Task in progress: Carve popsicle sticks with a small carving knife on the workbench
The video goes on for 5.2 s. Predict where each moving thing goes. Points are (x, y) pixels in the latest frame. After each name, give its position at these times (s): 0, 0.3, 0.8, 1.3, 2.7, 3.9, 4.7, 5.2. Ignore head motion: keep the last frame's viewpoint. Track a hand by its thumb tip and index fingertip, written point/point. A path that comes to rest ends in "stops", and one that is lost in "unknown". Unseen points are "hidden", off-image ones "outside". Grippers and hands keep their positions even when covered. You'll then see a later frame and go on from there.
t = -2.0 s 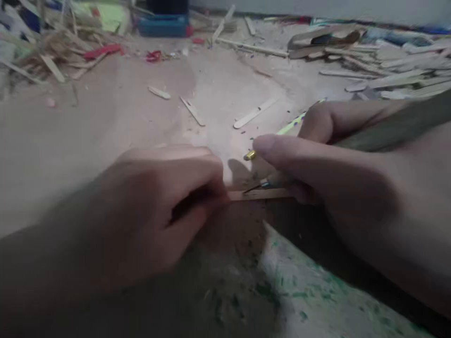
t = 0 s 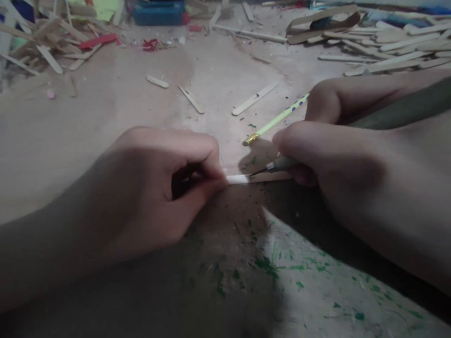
carving knife with olive handle: (366, 124) (371, 123) (389, 128) (365, 130) (385, 126) (387, 129) (363, 133) (387, 116)
left hand: (214, 172)/(211, 196) (213, 172)/(210, 195) (210, 172)/(215, 194) (211, 174)/(212, 197) (212, 161)/(209, 188) (210, 166)/(202, 190) (213, 177)/(216, 199) (201, 175)/(212, 197)
right hand: (277, 145)/(317, 178) (274, 145)/(304, 176) (275, 141)/(321, 176) (246, 121)/(295, 134) (263, 151)/(331, 180) (282, 142)/(315, 180) (251, 140)/(296, 158) (257, 103)/(302, 170)

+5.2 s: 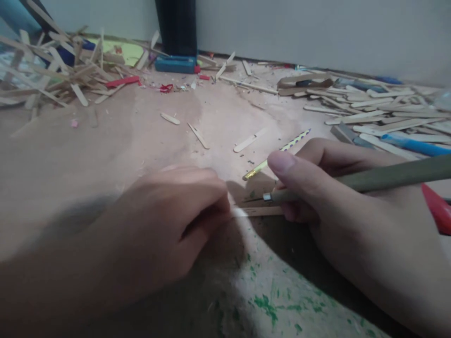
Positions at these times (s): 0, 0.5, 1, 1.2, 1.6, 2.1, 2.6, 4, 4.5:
wooden popsicle stick: (255, 211) (253, 213) (239, 197) (240, 198) (241, 222) (240, 226) (241, 221) stops
carving knife with olive handle: (359, 182) (368, 177) (369, 189) (374, 189) (368, 195) (342, 200) (336, 194) (360, 199) (350, 195)
left hand: (208, 206)/(216, 227) (203, 203)/(216, 229) (207, 202)/(208, 238) (226, 213)/(225, 231) (213, 230)/(248, 216) (249, 240)/(250, 192) (254, 231)/(248, 190) (251, 235)/(257, 193) (249, 233)/(247, 210)
right hand: (261, 154)/(299, 212) (255, 148)/(298, 210) (263, 166)/(304, 198) (269, 168)/(316, 213) (270, 177)/(325, 229) (267, 178)/(301, 213) (261, 185)/(299, 219) (282, 190)/(323, 230) (266, 178)/(293, 194)

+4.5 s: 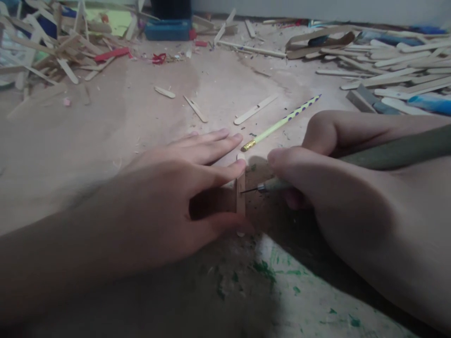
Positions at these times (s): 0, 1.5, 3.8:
carving knife with olive handle: (359, 160) (361, 146) (360, 166)
left hand: (247, 205)/(246, 186) (243, 209)/(260, 167) (239, 215)/(248, 180)
right hand: (266, 149)/(295, 166) (264, 156)/(303, 197) (285, 122)/(337, 187)

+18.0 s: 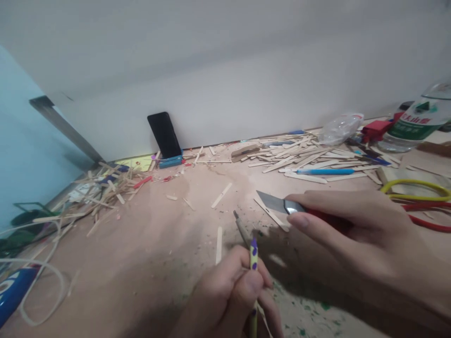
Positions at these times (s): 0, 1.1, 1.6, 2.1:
yellow pencil with purple dots: (253, 286) (249, 282) (247, 284) (247, 278)
red utility knife: (304, 210) (282, 244) (284, 244) hidden
left hand: (272, 256)/(268, 291) (278, 248)/(252, 279) (273, 254)/(264, 271) (266, 243)/(255, 268)
right hand: (282, 207)/(310, 241) (269, 244)/(270, 259) (269, 239)/(272, 255) unknown

